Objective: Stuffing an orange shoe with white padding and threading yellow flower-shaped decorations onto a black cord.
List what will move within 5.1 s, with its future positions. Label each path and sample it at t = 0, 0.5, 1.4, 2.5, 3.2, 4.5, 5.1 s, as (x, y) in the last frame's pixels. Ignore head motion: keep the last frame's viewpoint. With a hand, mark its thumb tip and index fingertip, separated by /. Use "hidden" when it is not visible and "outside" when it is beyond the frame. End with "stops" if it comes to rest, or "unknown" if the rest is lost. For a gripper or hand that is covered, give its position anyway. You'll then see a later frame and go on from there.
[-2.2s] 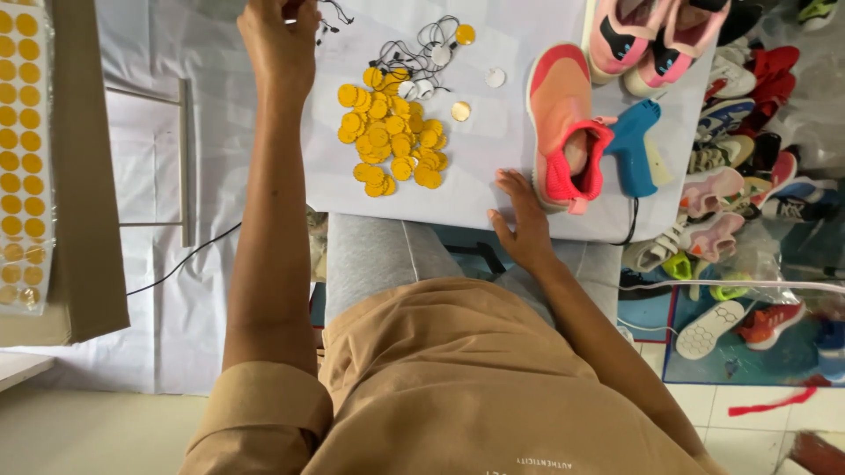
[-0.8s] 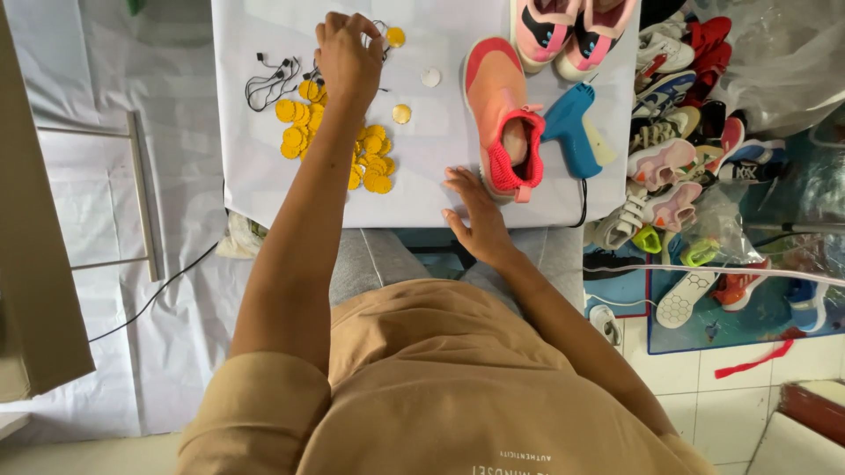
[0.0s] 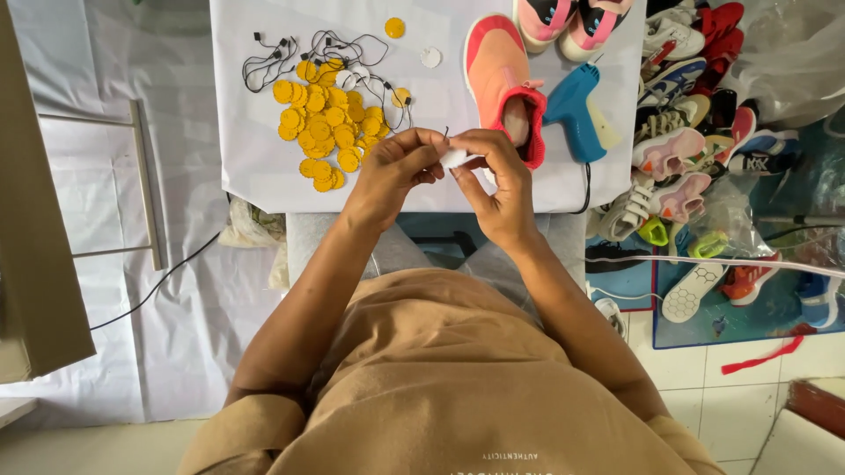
yellow round tag with white back: (454, 158) (474, 152) (488, 144) (485, 154) stops
black tag cord: (445, 133) hidden hidden (473, 152) (473, 158) hidden hidden
left hand: (441, 148)/(445, 147) (461, 170)/(465, 172) (484, 172)/(476, 163) (472, 166)/(471, 175) (475, 169)/(470, 173) (460, 157)/(467, 160) (460, 157)/(467, 161)
right hand: (451, 162)/(450, 139) (476, 156)/(475, 161) (489, 147)/(487, 151) (480, 156)/(472, 161) (481, 153)/(469, 138) (474, 158)/(462, 151) (476, 161)/(472, 144)

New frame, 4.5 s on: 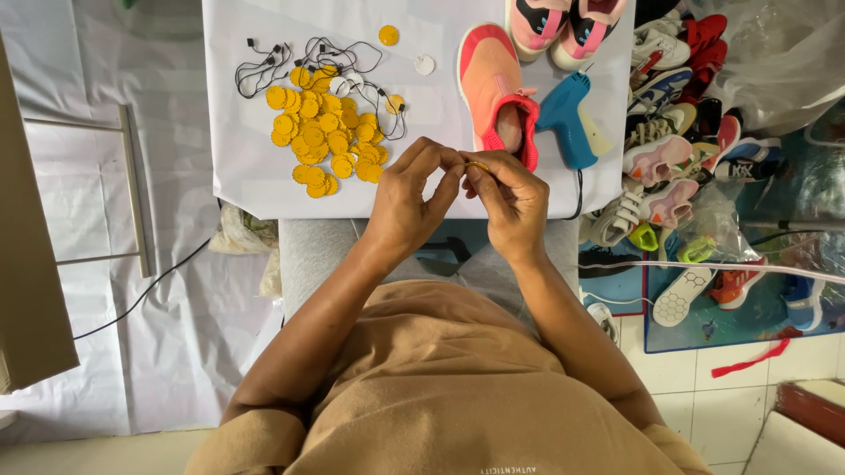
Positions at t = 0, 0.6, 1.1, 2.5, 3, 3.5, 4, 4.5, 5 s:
yellow round tag with white back: (477, 165) (478, 164) (478, 164) (452, 148) (456, 161) (463, 164) (461, 163) (462, 165) (464, 169)
black tag cord: hidden hidden hidden (452, 162) (453, 172) (459, 158) (458, 158) (468, 179) (464, 184)
left hand: (456, 167)/(463, 169) (456, 166)/(462, 171) (455, 165)/(462, 168) (432, 151)/(436, 144) (443, 154)/(446, 150) (451, 159)/(453, 157) (451, 158)/(452, 158) (455, 165)/(454, 164) (453, 173)/(454, 173)
right hand: (470, 167)/(458, 160) (472, 169)/(468, 153) (472, 170)/(466, 160) (461, 179)/(452, 179) (449, 194)/(445, 208) (446, 197)/(448, 217) (450, 199)/(453, 221) (477, 196)/(472, 217) (469, 208)/(473, 227)

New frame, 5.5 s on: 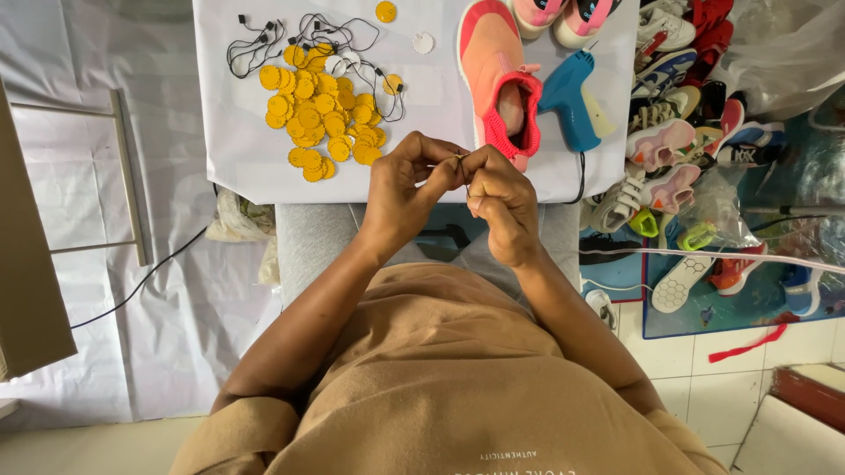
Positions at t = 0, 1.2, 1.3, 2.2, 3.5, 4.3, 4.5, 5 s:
black tag cord: (466, 182) (459, 162) (460, 163) hidden (464, 161) (468, 161) stops
right hand: (470, 199)/(477, 218) (465, 193)/(476, 223) (464, 193)/(477, 223) (474, 167)/(465, 154) (472, 163)/(466, 156) (477, 160)/(472, 150) (475, 163)/(470, 156) (478, 155)/(479, 141)

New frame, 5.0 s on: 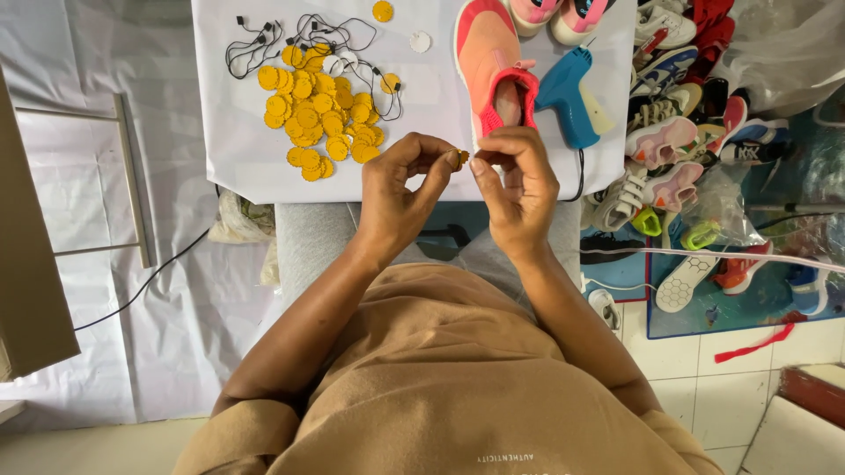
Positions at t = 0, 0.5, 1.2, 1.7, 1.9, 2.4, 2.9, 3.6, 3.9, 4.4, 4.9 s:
yellow round tag with white back: (461, 156) (423, 121) (362, 66) stops
black tag cord: (470, 156) (464, 159) (440, 175) (459, 154) (450, 150) hidden hidden hidden hidden hidden hidden
black cord with two yellow tags: (375, 80) (375, 80) (375, 80) (375, 80) (375, 80) (375, 80) (375, 80) (375, 80) (372, 57) (455, 160) (461, 163)
left hand: (447, 157)/(453, 159) (453, 164)/(460, 159) (417, 140)/(425, 98) (429, 169)/(446, 179) (405, 143)/(420, 155) unknown
right hand: (476, 153)/(477, 140) (469, 157)/(465, 171) (477, 165)/(471, 165) (524, 134)/(518, 133) (495, 149)/(498, 145) (442, 201)/(437, 190) (446, 201)/(442, 195) (443, 198)/(441, 194) (442, 199)/(439, 196) (474, 169)/(458, 136) (480, 158)/(476, 159)

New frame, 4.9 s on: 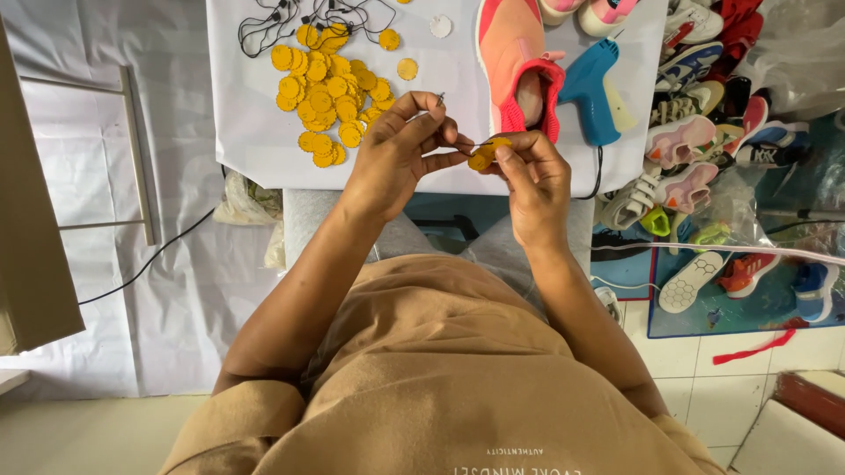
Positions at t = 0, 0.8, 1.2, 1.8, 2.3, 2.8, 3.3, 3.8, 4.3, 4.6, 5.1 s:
black cord with two yellow tags: (485, 153) (499, 147) (501, 144) (489, 143) (488, 137) (481, 140) (482, 138) (483, 139) (475, 140) (473, 156) (472, 156)
left hand: (435, 108)/(436, 110) (488, 155)/(492, 159) (488, 151)/(492, 158) (477, 151)/(485, 160) (471, 144)/(479, 150) (477, 142)/(479, 141) (477, 147)/(481, 146) (476, 147)/(482, 148) (466, 147)/(471, 150) (463, 149)/(468, 152) (450, 130)/(459, 136)
right hand: (502, 149)/(498, 151) (503, 146)/(506, 146) (509, 143)/(504, 144) (497, 142)/(494, 146) (491, 135)/(489, 140) (481, 141)/(479, 129) (492, 145)/(486, 140) (491, 132)/(481, 139) (479, 147)/(467, 124) (479, 154)/(478, 149) (488, 149)/(484, 147)

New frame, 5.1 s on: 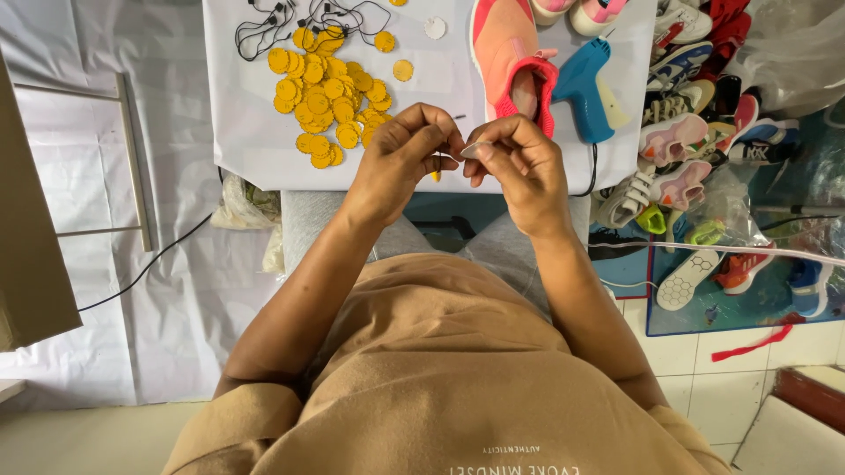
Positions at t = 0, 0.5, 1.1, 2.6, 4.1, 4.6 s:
black cord with two yellow tags: (465, 152) (434, 145) (458, 148) (474, 150) (459, 153) (453, 154)
left hand: (442, 127)/(451, 133) (414, 103)/(422, 108) (431, 117)/(419, 81) (455, 145)/(463, 147) (447, 142)/(458, 142) (445, 144)/(455, 145)
right hand: (481, 145)/(477, 144) (477, 156)/(466, 140) (471, 163)/(474, 146) (479, 158)/(474, 141) (460, 154)/(465, 152) (457, 156)/(461, 156)

